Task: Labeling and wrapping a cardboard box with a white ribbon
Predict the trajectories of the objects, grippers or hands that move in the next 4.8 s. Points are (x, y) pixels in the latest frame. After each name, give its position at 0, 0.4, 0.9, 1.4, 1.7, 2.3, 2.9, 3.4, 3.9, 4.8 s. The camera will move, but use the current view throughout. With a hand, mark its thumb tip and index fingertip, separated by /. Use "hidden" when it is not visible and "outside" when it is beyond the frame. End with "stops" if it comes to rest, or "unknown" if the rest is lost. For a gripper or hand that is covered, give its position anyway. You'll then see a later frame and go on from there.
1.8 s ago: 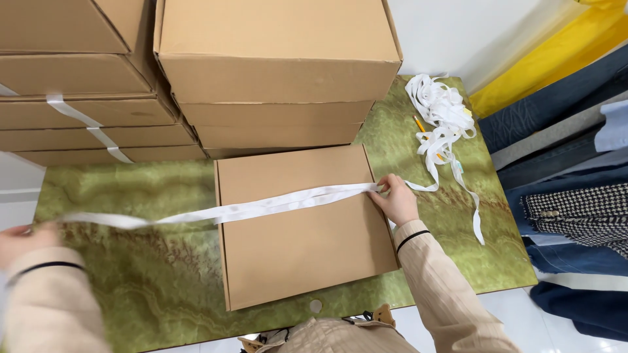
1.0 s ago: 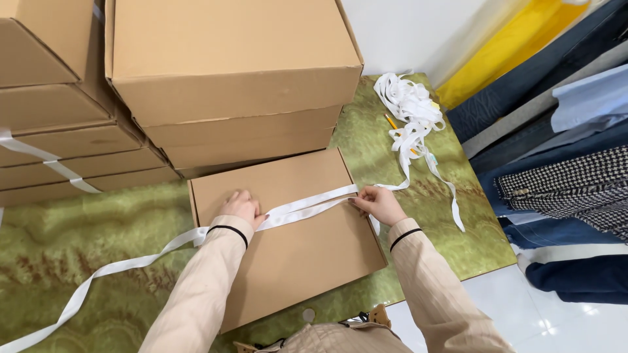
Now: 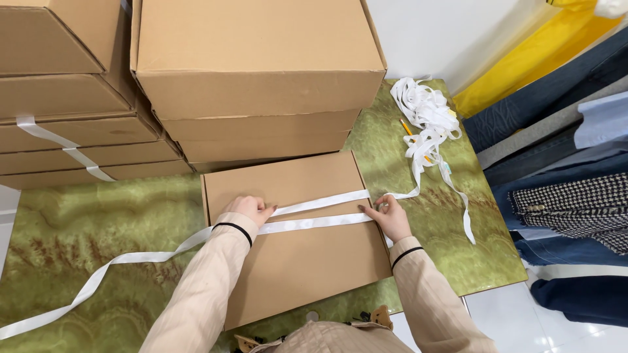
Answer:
flat brown cardboard box: (292, 235) (292, 235) (292, 235) (292, 235) (292, 235) (288, 242) (330, 239) stops
long white ribbon: (304, 214) (302, 215) (298, 217) (295, 221) (294, 224) (290, 225) (327, 226) (326, 231) (318, 235) (318, 254)
left hand: (274, 210)/(264, 218) (264, 211)/(256, 221) (247, 219)/(238, 226) (238, 221)/(230, 230) (231, 228)/(227, 235) (213, 231)/(208, 240) (258, 222)/(253, 230) (252, 248)/(239, 258) (270, 285)/(257, 307) (313, 330)/(312, 334)
right hand: (364, 210)/(376, 205) (365, 206)/(374, 207) (364, 205)/(371, 205) (363, 207)/(369, 206) (362, 207)/(367, 207) (361, 205)/(367, 205) (400, 221)/(406, 220) (418, 193)/(411, 183) (394, 95)/(394, 95) (327, 287)/(325, 282)

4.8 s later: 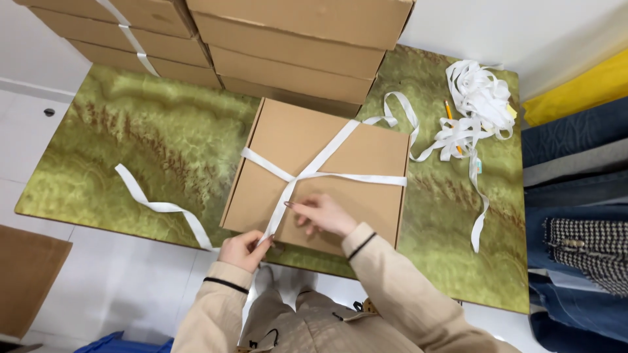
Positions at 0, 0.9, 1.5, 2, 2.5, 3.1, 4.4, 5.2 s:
flat brown cardboard box: (319, 176) (319, 176) (325, 187) (336, 197) (345, 206) (358, 223) (368, 223) (368, 223)
long white ribbon: (296, 179) (311, 176) (318, 187) (342, 199) (358, 214) (377, 222) (411, 203) (406, 181)
left hand: (269, 243)/(267, 246) (208, 321)/(202, 311) (259, 209)/(241, 202) (278, 172)/(266, 158) (284, 177)/(271, 169) (295, 174)/(309, 157) (208, 141)/(205, 146) (372, 188)/(374, 177)
right hand: (291, 206)/(295, 208) (290, 201)/(288, 202) (312, 214)/(312, 220) (356, 228)/(355, 232) (385, 250)/(382, 251) (418, 244)/(416, 246) (497, 254)/(495, 267) (391, 235)/(400, 250)

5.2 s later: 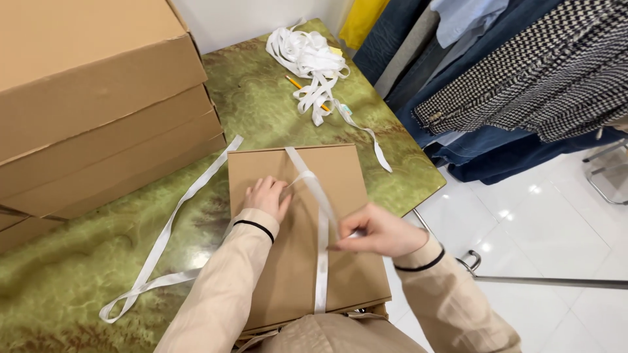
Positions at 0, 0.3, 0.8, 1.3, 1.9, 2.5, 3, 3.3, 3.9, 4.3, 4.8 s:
flat brown cardboard box: (306, 233) (306, 233) (306, 233) (306, 233) (306, 233) (306, 233) (311, 222) (311, 223) (311, 198) (342, 132) (320, 236)
long white ribbon: (310, 181) (305, 184) (310, 191) (305, 205) (316, 213) (310, 208) (312, 207) (312, 207) (313, 191) (319, 176) (312, 229)
left hand: (290, 199)/(285, 189) (287, 190)/(280, 199) (281, 190)/(284, 194) (262, 208)/(256, 210) (238, 218)/(232, 228) (223, 202)/(207, 206) (253, 209)/(241, 213) (247, 201)/(246, 215) (244, 160)/(242, 172) (190, 144)/(213, 118) (194, 208)/(197, 191)
right hand: (334, 247)/(349, 252) (321, 283)/(344, 278) (340, 315)/(361, 309) (404, 213)/(414, 223) (398, 202)/(403, 208) (390, 194)/(397, 196) (372, 211)/(370, 221) (367, 203)/(370, 216) (373, 171)/(377, 189) (435, 152)/(410, 142) (400, 196)/(397, 175)

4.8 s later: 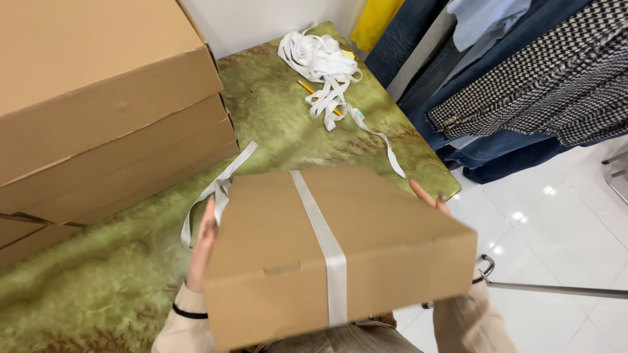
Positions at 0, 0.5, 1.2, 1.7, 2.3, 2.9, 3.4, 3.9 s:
flat brown cardboard box: (334, 250) (322, 226) stops
long white ribbon: (324, 240) (315, 224) (314, 227) (312, 234) (305, 237) (304, 222) (313, 205) (313, 197)
left hand: (206, 218)/(208, 200) (256, 228)/(227, 206) (206, 200)/(210, 181) (86, 149)/(101, 128) (26, 68)/(55, 32) (307, 47)/(331, 17) (297, 194)/(303, 188) (254, 217)/(256, 231)
right hand: (415, 207)/(412, 185) (389, 224)/(400, 197) (410, 191)/(409, 178) (448, 105)/(439, 103) (315, 28)/(307, 17) (234, 202)/(236, 203) (346, 163)/(323, 182) (452, 141)/(439, 149)

